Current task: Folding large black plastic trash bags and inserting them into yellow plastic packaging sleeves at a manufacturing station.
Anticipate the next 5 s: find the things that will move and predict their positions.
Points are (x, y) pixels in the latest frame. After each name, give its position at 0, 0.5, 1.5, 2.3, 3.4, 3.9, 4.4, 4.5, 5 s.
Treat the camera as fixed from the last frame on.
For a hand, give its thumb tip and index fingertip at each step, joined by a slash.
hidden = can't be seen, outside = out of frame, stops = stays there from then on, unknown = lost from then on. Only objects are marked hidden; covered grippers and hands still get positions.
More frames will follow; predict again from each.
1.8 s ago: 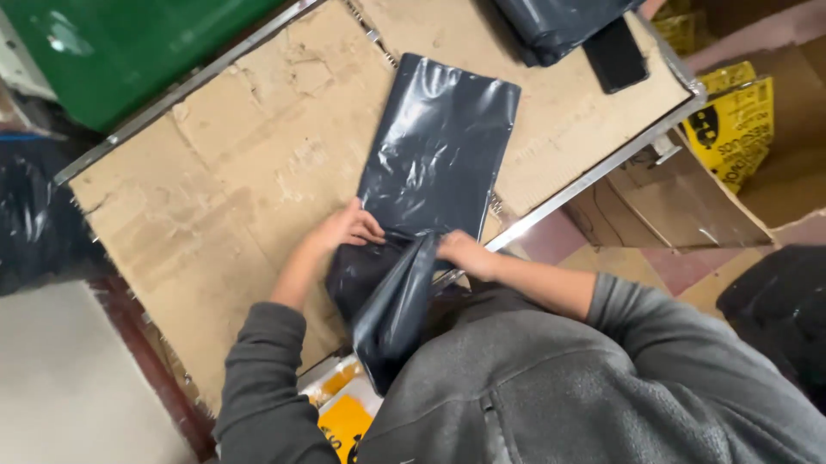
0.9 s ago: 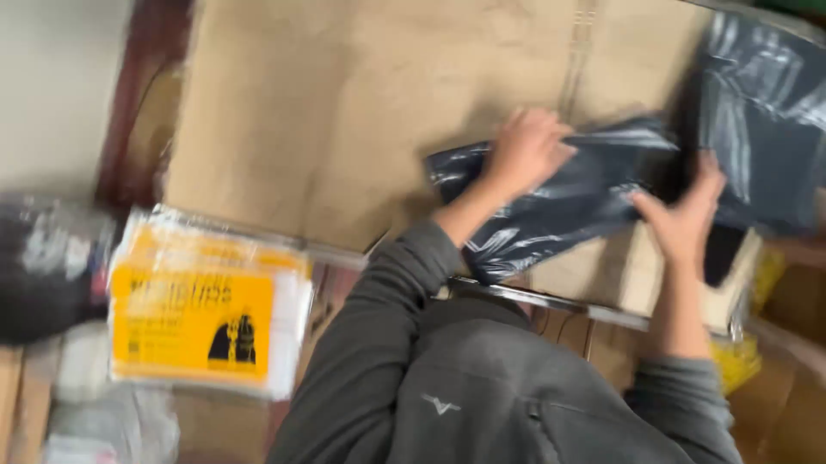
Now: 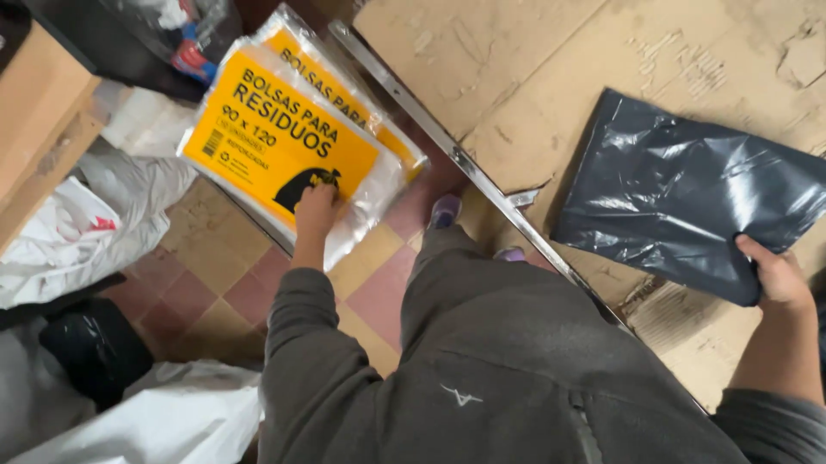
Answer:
black plastic trash bags: (684, 196) (675, 205) (663, 283) (603, 203) (598, 231) (577, 260) hidden hidden hidden
yellow printed packaging sleeve: (287, 148) (291, 157) (739, 54) (760, 30) (796, 175) (719, 235) outside outside outside
left hand: (346, 206)/(335, 195) (343, 201)/(334, 191) (657, 141)/(666, 129) (566, 89)/(584, 69) (570, 156)/(580, 151) (480, 207)/(489, 199) (667, 295)/(658, 289) (743, 300)/(755, 300) (754, 90)/(745, 111)
right hand: (739, 239)/(741, 226) (732, 248)/(732, 242) (720, 349)/(712, 333) (711, 191)/(711, 189) (673, 271)/(681, 272) (642, 335)/(652, 335) outside outside outside

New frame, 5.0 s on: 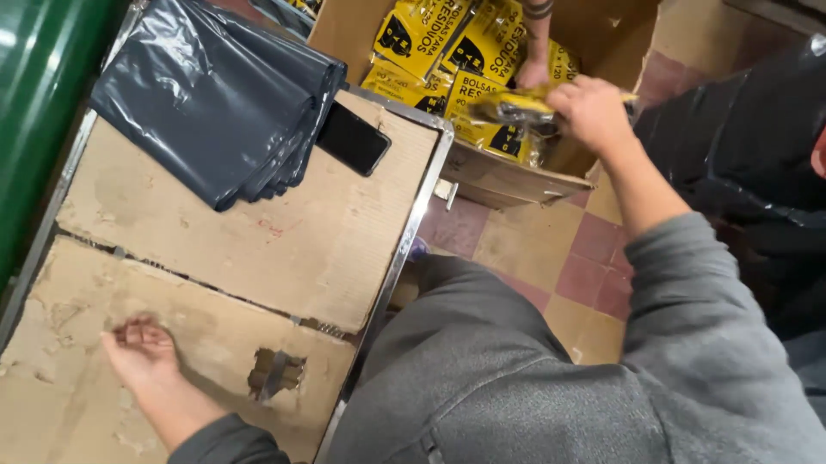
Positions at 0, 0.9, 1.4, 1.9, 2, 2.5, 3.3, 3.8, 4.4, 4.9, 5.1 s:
yellow printed packaging sleeve: (536, 107) (408, 163) hidden hidden hidden hidden hidden hidden hidden hidden hidden
black plastic trash bags: hidden outside outside (108, 348) (86, 339) (146, 401) (147, 370) (127, 397) (183, 385) outside (131, 446)
left hand: (96, 334)/(116, 326) outside outside outside outside outside outside outside outside outside outside
right hand: (560, 120)/(556, 110) (269, 232)/(228, 204) (293, 283)/(280, 285) (280, 229)/(295, 214) (286, 229)/(300, 217) (326, 279)/(329, 267) (76, 188)/(75, 151) (128, 210)/(102, 202) (143, 230)/(120, 225) (155, 270)/(138, 278) (256, 321)/(237, 324)

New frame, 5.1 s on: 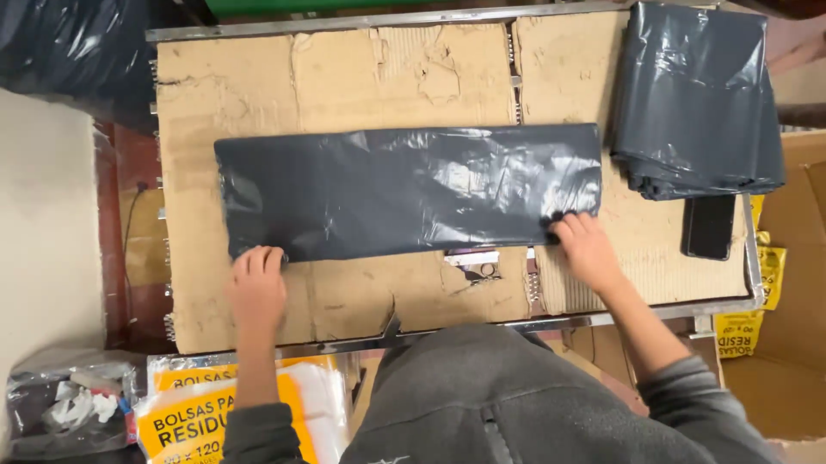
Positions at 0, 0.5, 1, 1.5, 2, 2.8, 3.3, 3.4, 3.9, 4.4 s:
black plastic trash bags: (410, 191) (408, 194) (411, 190) (467, 215) (547, 167) (602, 198) (462, 191) (461, 189) (458, 196) (510, 242)
yellow printed packaging sleeve: (219, 428) (219, 428) (219, 428) (219, 428) (219, 428) (219, 428) (232, 449) (230, 452) (187, 457) (185, 274)
left hand: (274, 265)/(275, 248) (396, 192)/(376, 150) (291, 268)/(267, 231) (422, 289)/(417, 282) (457, 185)/(446, 187) (596, 193)/(583, 179) (340, 403)/(324, 403) (335, 406)/(321, 409) (221, 452)/(220, 447) (294, 214)/(281, 215)
right hand: (565, 239)/(559, 225) (434, 183)/(453, 142) (495, 227)/(515, 187) (438, 309)/(432, 291) (546, 249)/(539, 241) (630, 165)/(638, 130) (510, 180)/(507, 166) (507, 180)/(505, 166) (516, 191)/(513, 179) (590, 232)/(581, 213)

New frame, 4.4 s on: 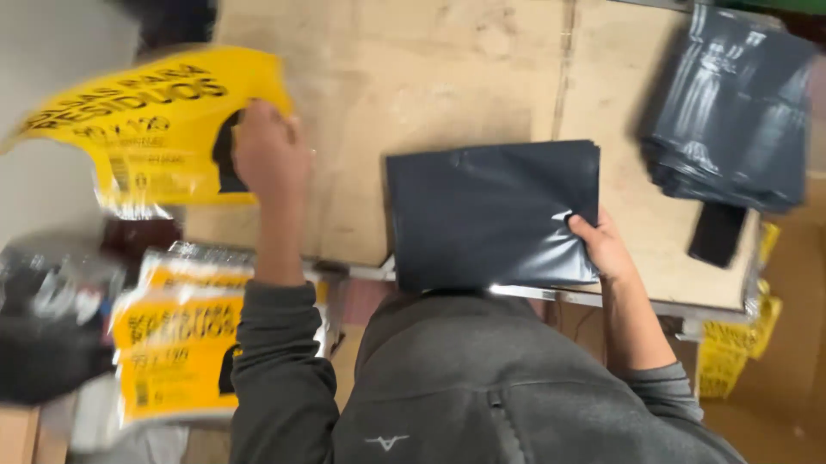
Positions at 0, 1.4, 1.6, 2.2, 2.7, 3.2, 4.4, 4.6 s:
black plastic trash bags: (493, 215) (416, 206) (425, 221) (543, 285) hidden hidden hidden hidden
yellow printed packaging sleeve: (161, 126) (365, 52) (395, 91) (558, 208) outside outside hidden hidden
left hand: (286, 124)/(273, 120) (334, 177)/(329, 150) (349, 214)/(357, 185) (465, 289)/(487, 288) (618, 320)/(636, 328) (580, 131)/(583, 133) outside (439, 82)/(444, 69)
right hand: (570, 218)/(567, 200) (465, 125)/(469, 128) (486, 167)/(490, 169) (581, 315)/(611, 269) outside outside (659, 235)/(661, 229) (654, 167)/(707, 139)

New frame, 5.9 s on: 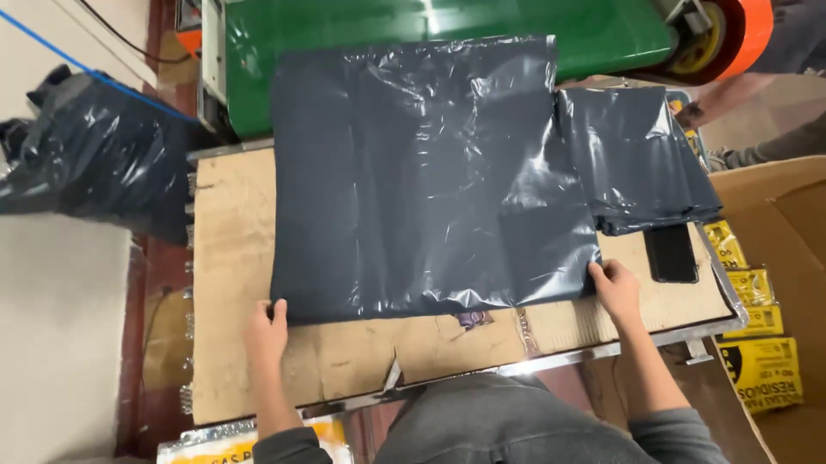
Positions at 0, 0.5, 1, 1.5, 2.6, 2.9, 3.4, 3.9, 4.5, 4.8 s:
black plastic trash bags: (426, 180) (417, 250) (408, 248) (429, 215) (427, 226) (424, 258) (417, 262) (434, 278) (533, 237) (548, 231)
left hand: (281, 301)/(272, 306) (277, 356)/(254, 367) (335, 212)/(307, 194) (279, 166)/(304, 169) (266, 261)/(264, 251) (323, 336)/(316, 316) (350, 282)/(322, 254) (350, 371)/(346, 363) (452, 251)/(444, 254) (474, 235)/(460, 240)
right hand: (590, 264)/(596, 271) (592, 324)/(608, 313) (490, 154)/(514, 129) (525, 109)/(525, 102) (580, 187)/(577, 179) (551, 282)/(552, 267) (491, 248)/(499, 217) (408, 358)/(396, 317) (544, 293)/(525, 290) (548, 309)/(541, 307)

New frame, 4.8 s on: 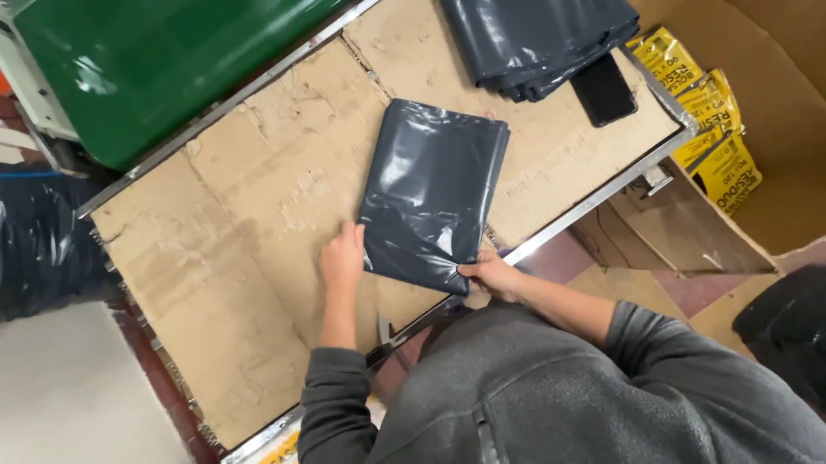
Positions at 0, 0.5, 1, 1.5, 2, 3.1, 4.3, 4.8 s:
black plastic trash bags: (432, 196) (375, 288) (347, 267) (360, 251) (373, 269) (358, 272) (327, 330) (346, 339)
yellow printed packaging sleeve: outside outside outside outside outside (135, 329) (192, 296) (251, 295)
left hand: (361, 229)/(350, 237) (356, 242)/(340, 238) outside outside outside (266, 369)/(249, 372) (252, 369)/(251, 369) (280, 373)/(279, 377)
right hand: (458, 273)/(451, 272) (419, 241)/(416, 208) (365, 231)/(366, 222) (381, 219)/(375, 211) (419, 231)/(409, 219) (412, 250)/(405, 241) (327, 244)/(333, 249) (380, 275)/(384, 282)

